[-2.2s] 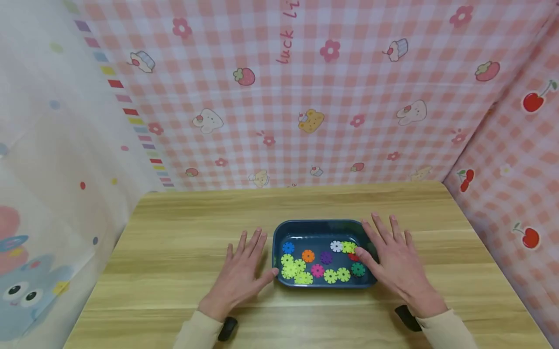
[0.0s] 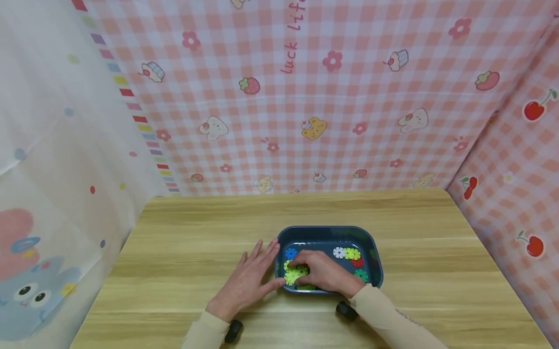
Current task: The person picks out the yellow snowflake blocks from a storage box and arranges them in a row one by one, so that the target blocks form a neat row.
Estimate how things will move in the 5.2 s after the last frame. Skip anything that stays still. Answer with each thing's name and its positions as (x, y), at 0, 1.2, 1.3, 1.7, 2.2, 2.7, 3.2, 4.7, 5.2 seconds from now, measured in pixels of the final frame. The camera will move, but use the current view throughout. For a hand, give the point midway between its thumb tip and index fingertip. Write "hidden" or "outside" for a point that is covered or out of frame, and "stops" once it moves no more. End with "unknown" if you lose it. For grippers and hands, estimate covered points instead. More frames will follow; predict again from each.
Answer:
yellow snowflake block: (293, 276) (294, 277) (293, 277) (298, 269) (302, 271) (300, 291) (294, 316) (284, 334) (286, 335)
right hand: (289, 270) (291, 273) (291, 273) (294, 266) (298, 268) (297, 288) (290, 311) (281, 327) (281, 330)

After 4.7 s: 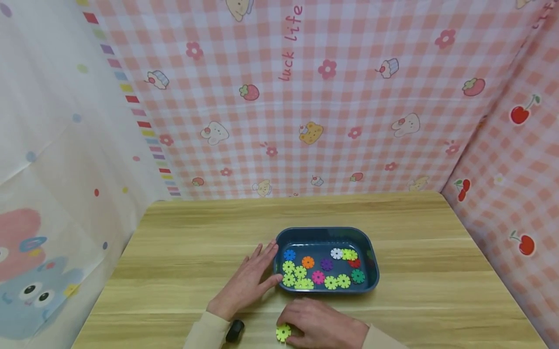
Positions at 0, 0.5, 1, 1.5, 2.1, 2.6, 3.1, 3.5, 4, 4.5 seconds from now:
right hand: (280, 326) (280, 329) (288, 317) (302, 281) (300, 262) (297, 261) (298, 267) (297, 271) (300, 265) (302, 261)

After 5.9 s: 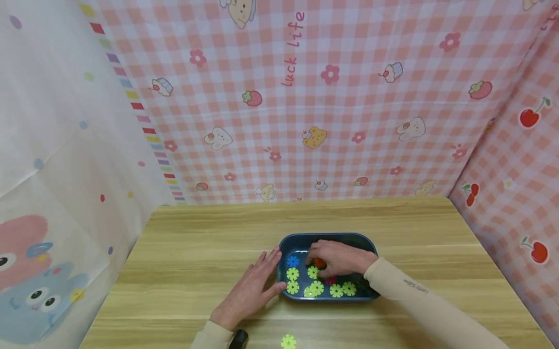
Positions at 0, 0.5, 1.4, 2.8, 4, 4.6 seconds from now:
yellow snowflake block: (313, 272) (314, 273) (313, 272) (319, 269) (317, 257) (319, 275)
right hand: (309, 268) (310, 270) (308, 269) (314, 267) (315, 256) (316, 272)

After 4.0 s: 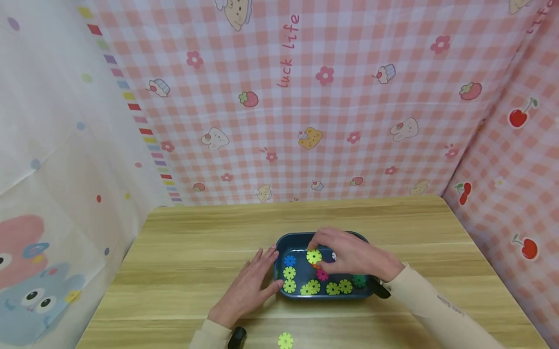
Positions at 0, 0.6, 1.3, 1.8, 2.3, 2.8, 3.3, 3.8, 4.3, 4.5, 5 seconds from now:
yellow snowflake block: (314, 256) (315, 273) (315, 298) (311, 320) (306, 336) (304, 340) stops
right hand: (311, 255) (312, 270) (311, 294) (305, 315) (301, 329) (299, 334) (297, 335) (296, 335) (312, 310) (318, 295) (315, 280)

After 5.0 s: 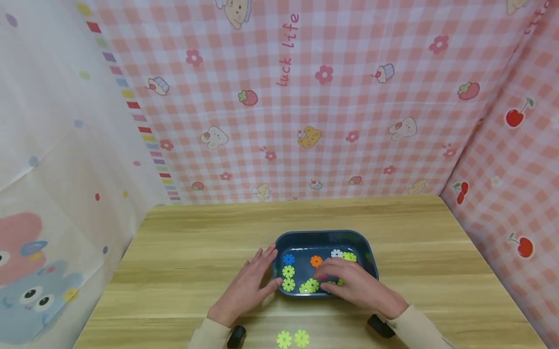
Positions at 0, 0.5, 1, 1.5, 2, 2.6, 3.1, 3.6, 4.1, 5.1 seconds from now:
yellow snowflake block: (312, 285) (312, 285) (309, 284) (312, 283) (314, 282) (314, 281) (318, 271) (321, 276) (323, 290) (320, 325)
right hand: (314, 278) (303, 276) (299, 278) (305, 274) (309, 277) (310, 278) (312, 268) (316, 274) (317, 287) (313, 320)

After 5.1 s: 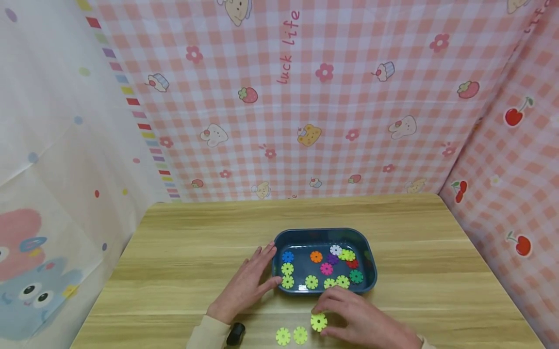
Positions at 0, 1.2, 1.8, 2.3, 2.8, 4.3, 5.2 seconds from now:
yellow snowflake block: (319, 322) (316, 331) stops
right hand: (312, 317) (309, 326) (309, 328) (309, 328) (308, 327) (318, 270) (296, 252)

